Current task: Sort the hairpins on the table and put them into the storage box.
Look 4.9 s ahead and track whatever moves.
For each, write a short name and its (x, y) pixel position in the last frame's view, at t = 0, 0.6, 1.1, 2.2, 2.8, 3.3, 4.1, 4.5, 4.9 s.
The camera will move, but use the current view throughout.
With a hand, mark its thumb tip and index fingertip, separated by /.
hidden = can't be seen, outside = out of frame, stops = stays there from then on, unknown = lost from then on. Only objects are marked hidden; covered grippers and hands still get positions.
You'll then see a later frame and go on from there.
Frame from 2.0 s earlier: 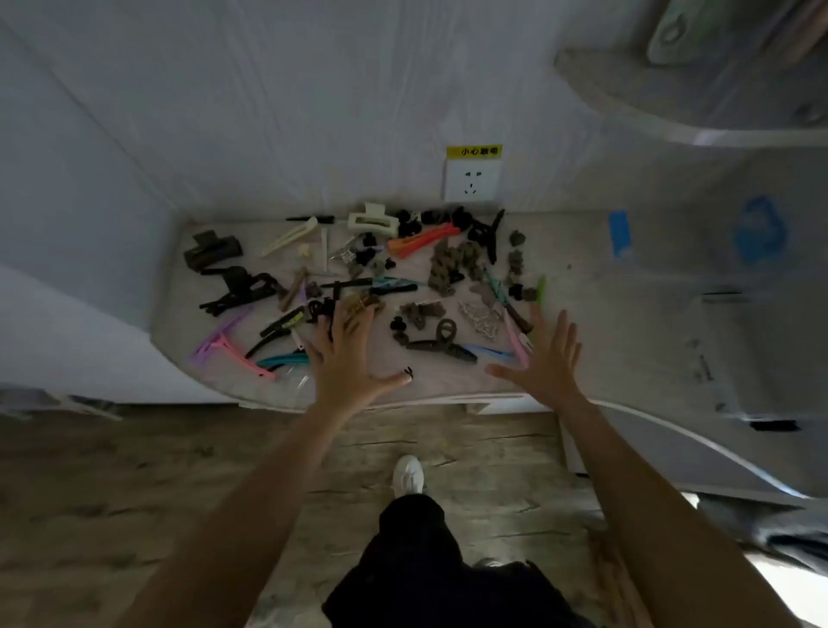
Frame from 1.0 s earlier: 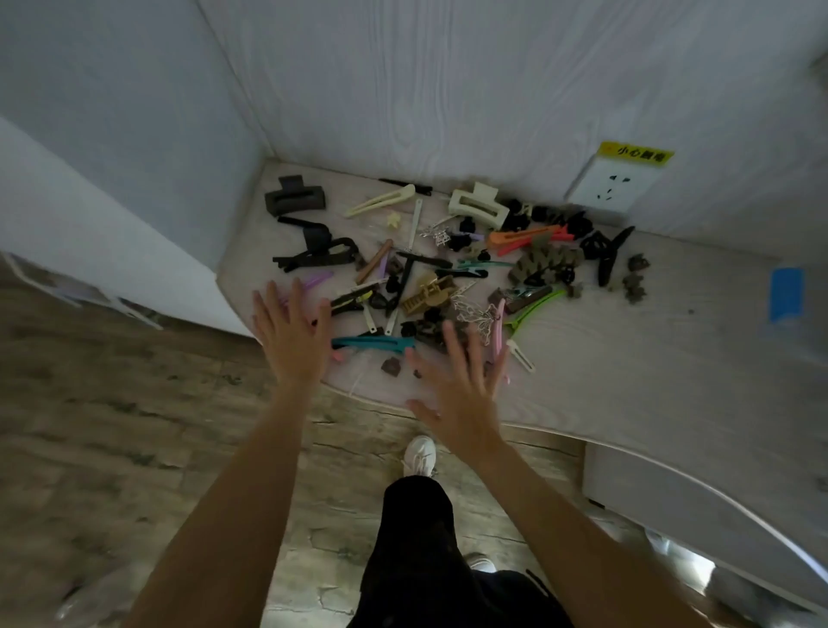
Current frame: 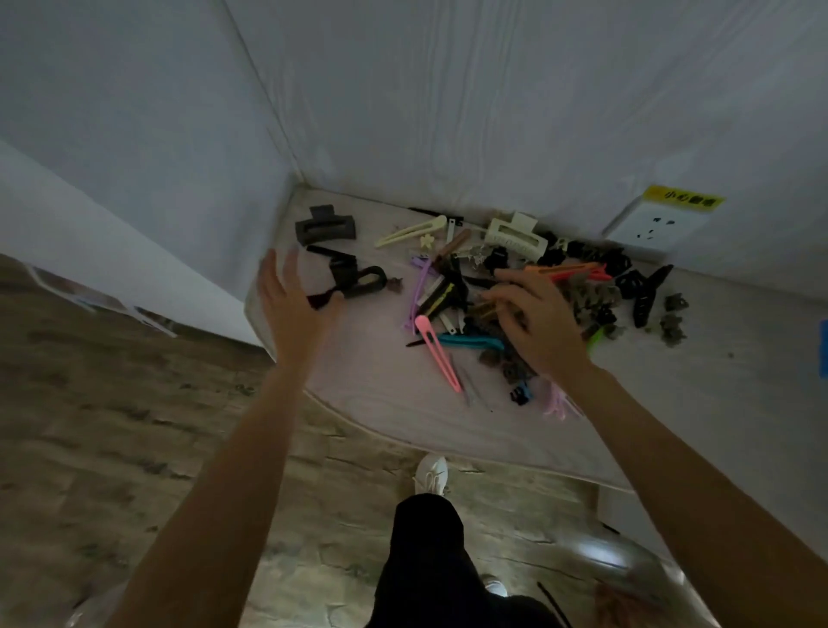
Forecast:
gray rectangular claw clip: (325, 227) (377, 242) (432, 225) (414, 226) stops
black looped claw clip: (349, 281) (398, 276) (439, 277) (410, 286) stops
olive wavy claw clip: (593, 295) (593, 295) (593, 295) (603, 290) outside outside outside stops
amber rectangular claw clip: (486, 325) (486, 325) (486, 325) (517, 321) outside outside outside outside hidden
black curved claw clip: (644, 291) (644, 291) (643, 289) hidden (626, 290) (626, 290) (626, 290) (626, 290) (635, 289)
brown claw clip with ring handle: hidden hidden hidden (522, 361) hidden hidden hidden (524, 353) (548, 349)
cream long clip: (411, 232) (418, 246) (463, 245) stops
left hand: (340, 286)/(296, 252) (403, 266)/(373, 239) (467, 267)/(442, 233) (524, 334)/(521, 315) (821, 346)/outside outside (570, 335)/(567, 309) (518, 376)/(526, 316) (552, 357)/(548, 311)
right hand: (501, 299)/(489, 291) (434, 263)/(426, 233) (665, 291)/(672, 282) (595, 301)/(604, 271) outside outside (731, 369)/(712, 352) (596, 328)/(624, 276) (623, 289)/(636, 278)

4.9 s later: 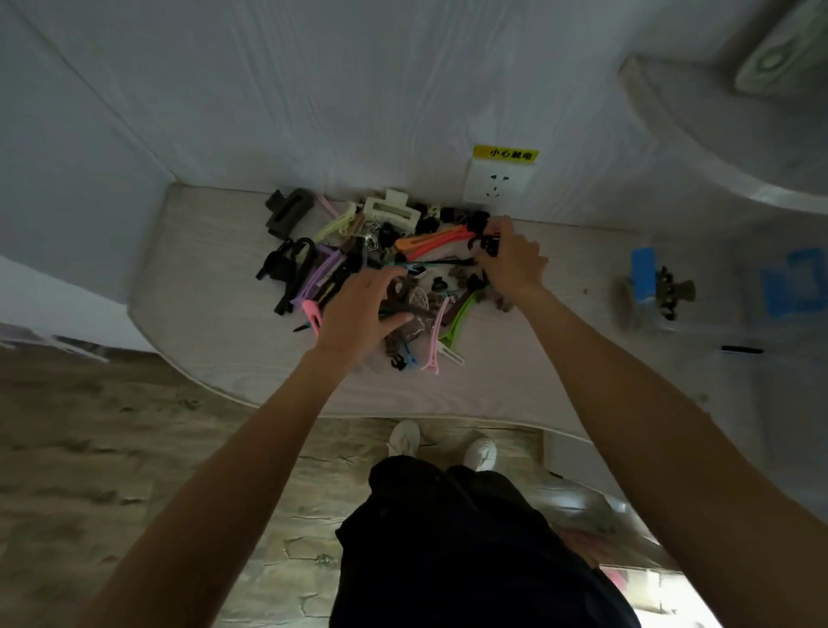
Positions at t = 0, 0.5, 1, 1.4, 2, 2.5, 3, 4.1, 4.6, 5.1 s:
black looped claw clip: (287, 268) (287, 268) (287, 268) (287, 268) (287, 268) (291, 258) (294, 266) (658, 283) (661, 285) (666, 286)
cream rectangular claw clip: (392, 211) (392, 211) (392, 211) (392, 211) (392, 211) (383, 208) (406, 234) (716, 298) (717, 277) (686, 286)
black curved claw clip: (488, 243) (778, 313) (817, 286) (762, 291) (759, 311) hidden hidden hidden hidden hidden
brown claw clip with ring handle: (404, 306) (619, 295) (748, 291) (684, 305) hidden hidden hidden hidden hidden hidden
left hand: (412, 313)/(403, 271) (633, 291)/(597, 275) (767, 279)/(735, 269) (699, 304)/(670, 279) (582, 281)/(588, 286) (295, 269)/(283, 234) (295, 273)/(280, 253) (649, 288)/(647, 263) (677, 274)/(656, 249) (658, 292)/(670, 256)
right hand: (476, 245)/(490, 234) (798, 307)/(784, 297) (815, 279)/(814, 269) (760, 284)/(763, 279) (649, 302)/(633, 289) (391, 220)/(398, 187) (407, 249)/(416, 234) (748, 307)/(759, 286) (748, 284)/(766, 260) (714, 302)/(713, 279)

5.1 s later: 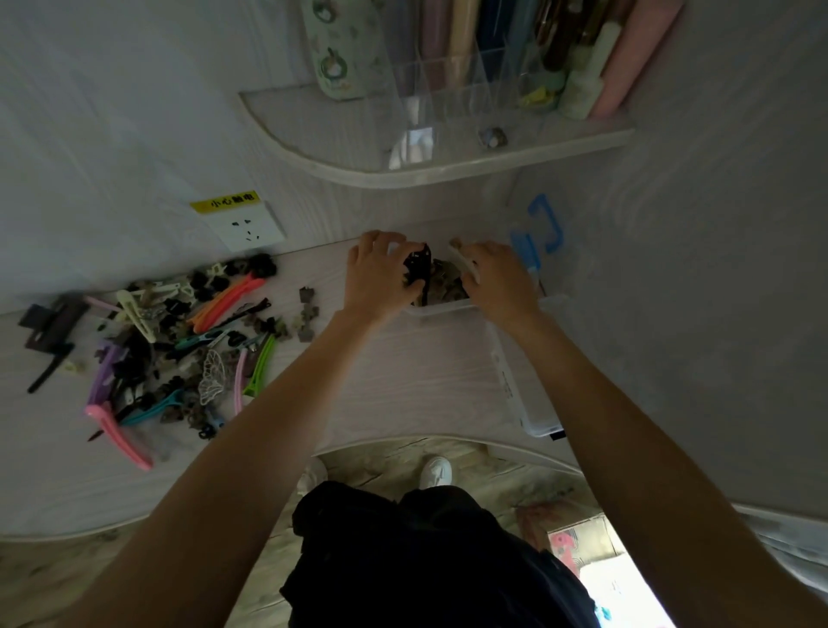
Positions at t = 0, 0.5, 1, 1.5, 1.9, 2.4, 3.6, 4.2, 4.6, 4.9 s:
gray rectangular claw clip: (56, 321) (56, 321) (52, 318) (66, 325) (57, 318) (180, 309) (457, 269) stops
cream rectangular claw clip: (463, 260) (483, 262) stops
small silver claw clip: hidden hidden hidden hidden (171, 326) (278, 319) hidden hidden hidden hidden
silver wire claw clip: (213, 375) (213, 375) (213, 375) (213, 375) (213, 375) (213, 375) (213, 375) (223, 376) (228, 376) (225, 359)
left hand: (419, 278)/(418, 243) (181, 337)/(183, 320) (54, 336)/(15, 304) (66, 336)/(44, 316) (59, 326)/(34, 302) (181, 324)/(164, 291) (444, 286)/(442, 290) (237, 366)/(226, 344) (230, 393)/(220, 355) (222, 368)/(213, 352)
right hand: (466, 272)/(464, 251) (268, 340)/(258, 334) (163, 347)/(135, 318) (205, 327)/(193, 303) (170, 315)/(187, 312) (289, 302)/(292, 308) (498, 269)/(506, 266) (298, 368)/(285, 337) (269, 389)/(262, 353) (278, 382)/(262, 351)

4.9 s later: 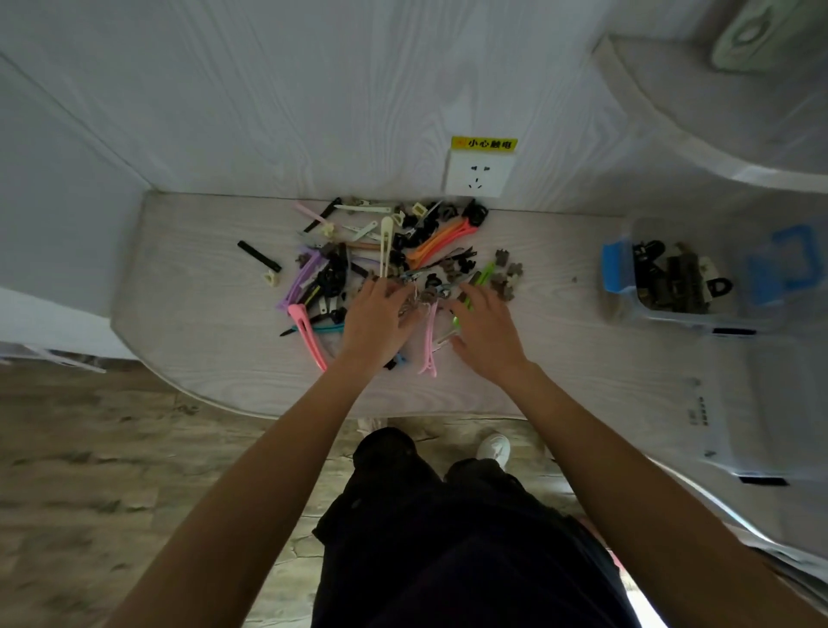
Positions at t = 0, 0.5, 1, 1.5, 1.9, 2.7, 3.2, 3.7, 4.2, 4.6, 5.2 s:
silver wire claw clip: (417, 298) (466, 279) (738, 267) (709, 265) stops
light pink long clip: (430, 339) (430, 339) (430, 339) (434, 336) (438, 334) (450, 323) (432, 299) (548, 311) (747, 412) (644, 370) (644, 370)
lime green long clip: (479, 282) (479, 282) (479, 282) (475, 291) (472, 297) (471, 310) (467, 286) (682, 370) (765, 382) (703, 375) (640, 376)
clear box with black latches: (753, 404) (753, 404) (753, 404) (753, 404) (753, 404) (753, 404) (753, 404) (753, 404) (753, 404) (758, 409) (677, 395)
left hand: (419, 307)/(408, 288) (446, 255)/(451, 249) (634, 294)/(643, 268) (551, 272)/(558, 259) (446, 355)/(426, 324) (446, 340)/(434, 329) (419, 313)/(412, 305) (542, 323)/(549, 336) (786, 397)/(786, 414) (682, 405)/(713, 372) (598, 377)/(609, 362)
right hand: (460, 335)/(449, 301) (456, 280)/(467, 245) (736, 257)/(765, 236) (608, 290)/(595, 273) (493, 316)/(467, 289) (484, 292)/(474, 290) (495, 282)/(490, 286) (671, 377)/(657, 390) (778, 397)/(758, 395) (722, 410)/(719, 387) (610, 392)/(611, 368)

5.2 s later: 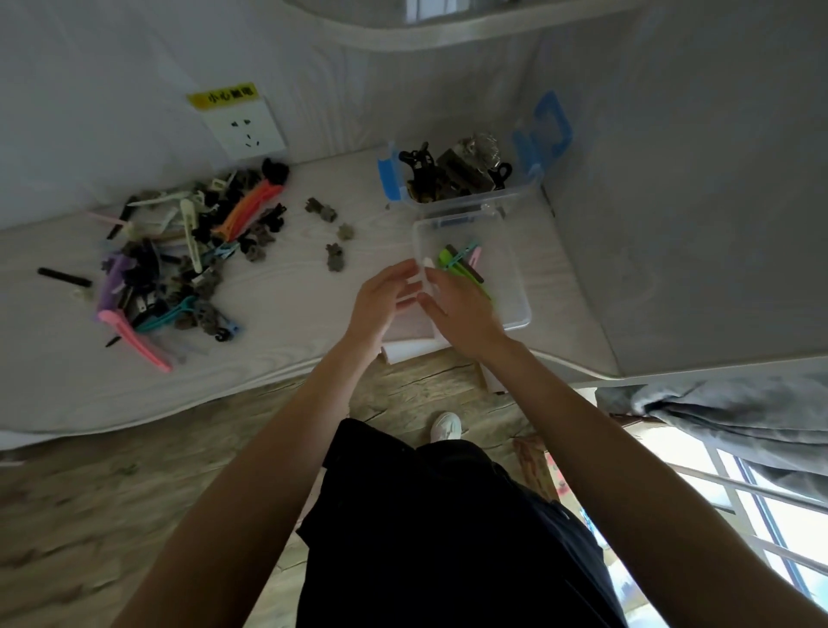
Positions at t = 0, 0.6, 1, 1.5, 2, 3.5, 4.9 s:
coral pink long clip: (135, 339) (135, 339) (144, 348) (129, 301) (172, 325) (210, 317) hidden
teal long clip: (166, 316) (166, 316) (166, 316) (144, 281) (195, 315) (234, 327) (441, 237)
orange and red long clips: (247, 210) (247, 210) (248, 221) (256, 223) (265, 221) (264, 270) (467, 309)
left hand: (403, 282)/(415, 267) (169, 304)/(159, 281) (140, 352)/(144, 332) (118, 315)/(119, 308) (173, 343)/(168, 314) (178, 355)/(175, 338) (451, 258)/(437, 250)
right hand: (419, 293)/(424, 273) (255, 231)/(232, 214) (264, 221)/(253, 201) (263, 229)/(273, 216) (267, 240)/(290, 233) (265, 287)/(281, 292) (482, 258)/(472, 247)

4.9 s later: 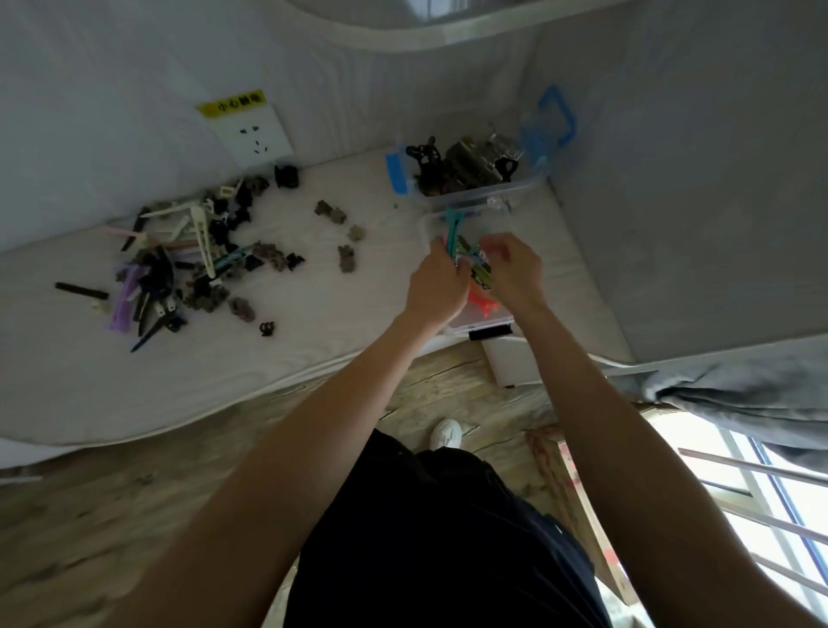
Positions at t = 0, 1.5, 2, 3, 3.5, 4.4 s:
teal long clip: (453, 233) (491, 275) stops
purple long clip: (126, 298) (128, 295) (147, 275) (149, 270) (135, 274) (99, 262)
cream long clip: (203, 240) (204, 239) (231, 232) (205, 235) (195, 256) (215, 218)
left hand: (465, 254)/(450, 247) (126, 318)/(100, 302) (151, 298)/(121, 269) (141, 289)/(129, 280) (131, 288)/(121, 274) (90, 261)/(100, 273)
right hand: (495, 253)/(484, 241) (206, 251)/(198, 238) (249, 233)/(242, 217) (197, 240)/(213, 233) (192, 255)/(193, 234) (193, 227)/(206, 222)

